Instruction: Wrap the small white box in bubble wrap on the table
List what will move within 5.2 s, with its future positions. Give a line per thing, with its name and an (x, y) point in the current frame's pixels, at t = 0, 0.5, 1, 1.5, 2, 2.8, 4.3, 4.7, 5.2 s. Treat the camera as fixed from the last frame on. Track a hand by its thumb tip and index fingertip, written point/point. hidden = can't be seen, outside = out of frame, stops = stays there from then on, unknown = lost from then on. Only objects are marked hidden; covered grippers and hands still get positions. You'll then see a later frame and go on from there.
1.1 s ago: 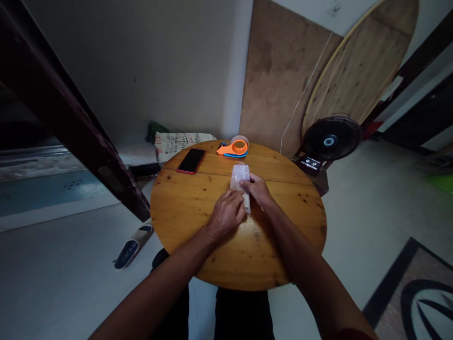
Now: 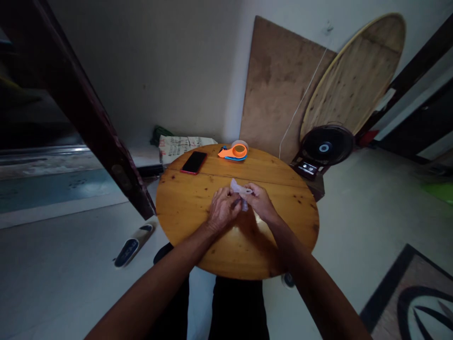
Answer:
bubble wrap sheet: (240, 193) (240, 200) (240, 206) (238, 208) (237, 206) (237, 204) (237, 202) stops
small white box: (241, 200) (241, 204) (241, 208) (238, 210) (237, 209) (237, 205) (237, 202) stops
left hand: (239, 202)/(240, 199) (236, 202)/(231, 189) (238, 206)/(239, 201) (236, 209)/(240, 201) (238, 203)/(235, 202) (242, 202)/(239, 198) (237, 198)/(240, 195) (236, 194)/(240, 191) (233, 192)/(238, 189)
right hand: (242, 195)/(241, 193) (245, 202)/(240, 199) (245, 212)/(239, 202) (244, 210)/(236, 204) (242, 205)/(240, 205) (241, 205)/(237, 197) (242, 200)/(237, 193) (239, 204)/(236, 190) (239, 203)/(236, 194)

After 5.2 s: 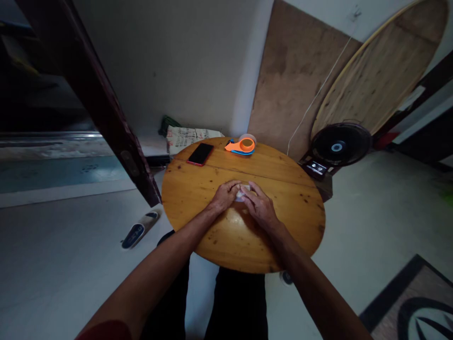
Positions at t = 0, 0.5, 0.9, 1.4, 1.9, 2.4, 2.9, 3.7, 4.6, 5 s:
left hand: (239, 186)/(244, 184) (238, 187)/(239, 178) (238, 188)/(239, 178) (240, 188)/(241, 181) (241, 189)/(239, 175) (240, 188)/(237, 174) (243, 189)/(239, 174) (243, 187)/(243, 183) (239, 192)/(245, 189) (239, 195)/(246, 191)
right hand: (245, 198)/(241, 188) (244, 194)/(240, 192) (243, 194)/(240, 195) (243, 196)/(241, 195) (243, 198)/(242, 193) (258, 189)/(255, 184) (248, 179)/(246, 176) (245, 193)/(241, 191) (248, 194)/(243, 193) (252, 184)/(249, 185)

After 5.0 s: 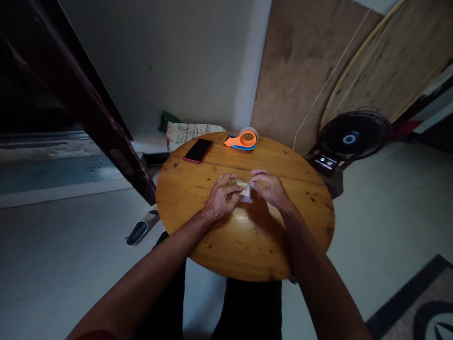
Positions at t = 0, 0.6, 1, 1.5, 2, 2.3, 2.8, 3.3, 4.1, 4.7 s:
left hand: (237, 194)/(245, 190) (238, 194)/(247, 190) (238, 194)/(247, 190) (239, 195)/(246, 190) (218, 180)/(220, 173) (223, 184)/(225, 177) (236, 200)/(232, 172) (238, 199)/(234, 172) (227, 186)/(224, 169) (231, 189)/(228, 171)
right hand: (252, 183)/(249, 184) (247, 186)/(244, 172) (246, 185)/(244, 174) (248, 185)/(246, 174) (273, 171)/(272, 170) (270, 173)/(270, 171) (250, 197)/(248, 173) (245, 199)/(245, 172) (257, 183)/(256, 175) (256, 185)/(254, 178)

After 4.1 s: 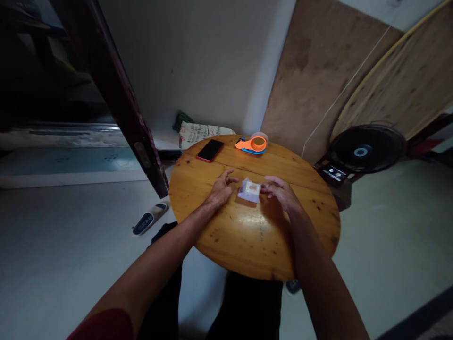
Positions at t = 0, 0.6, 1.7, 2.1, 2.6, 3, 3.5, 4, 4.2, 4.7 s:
left hand: (236, 186)/(234, 170) (240, 189)/(238, 172) (248, 196)/(249, 172) (248, 195)/(248, 173) (246, 194)/(246, 171) (248, 195)/(247, 172) (250, 195)/(247, 172) (248, 195)/(247, 173) (248, 196)/(248, 173) (252, 196)/(248, 174)
right hand: (265, 186)/(264, 179) (264, 187)/(262, 181) (259, 191)/(256, 176) (255, 197)/(254, 176) (253, 191)/(251, 183) (262, 179)/(260, 180) (253, 186)/(252, 185) (255, 188)/(255, 186) (257, 185)/(254, 187) (271, 175)/(268, 177)

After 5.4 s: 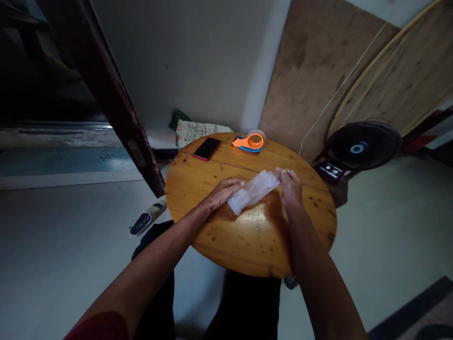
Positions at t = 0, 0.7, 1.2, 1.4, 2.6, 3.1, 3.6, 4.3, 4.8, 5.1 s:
bubble wrap sheet: (253, 192) (252, 191) (251, 188) (249, 190) (251, 185) (251, 184) stops
small white box: (242, 198) (241, 198) (243, 196) (244, 196) (246, 189) stops
left hand: (245, 184)/(247, 188) (244, 186)/(245, 188) (242, 188)/(244, 186) (240, 189)/(245, 186) (233, 181)/(235, 178) (234, 187)/(240, 176) (233, 182)/(230, 170) (231, 179)/(232, 173) (224, 181)/(229, 176) (225, 179)/(228, 175)
right hand: (281, 170)/(278, 172) (261, 183)/(262, 181) (281, 170)/(278, 169) (262, 181)/(256, 176) (260, 184)/(258, 182) (260, 179)/(258, 172) (266, 177)/(263, 175) (267, 176)/(263, 174) (268, 177)/(265, 175) (264, 177)/(261, 174)

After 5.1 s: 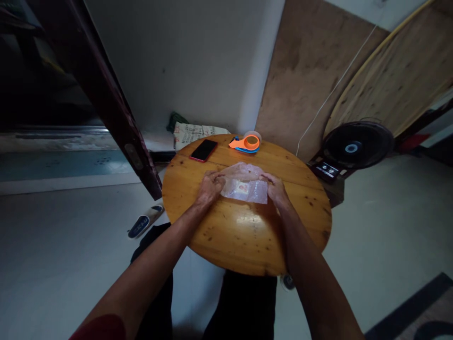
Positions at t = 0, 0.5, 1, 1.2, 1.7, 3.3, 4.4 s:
bubble wrap sheet: (244, 183) (244, 184) (246, 183) (245, 182) (240, 189) (239, 194) (242, 194)
small white box: (241, 188) (241, 188) (241, 188) (241, 188) (241, 188) (290, 193) (292, 192)
right hand: (260, 178)/(257, 175) (259, 179)/(257, 173) (264, 176)/(259, 174) (265, 176)/(261, 175) (263, 178)/(259, 177) (297, 196)/(302, 190) (259, 188)/(259, 183)

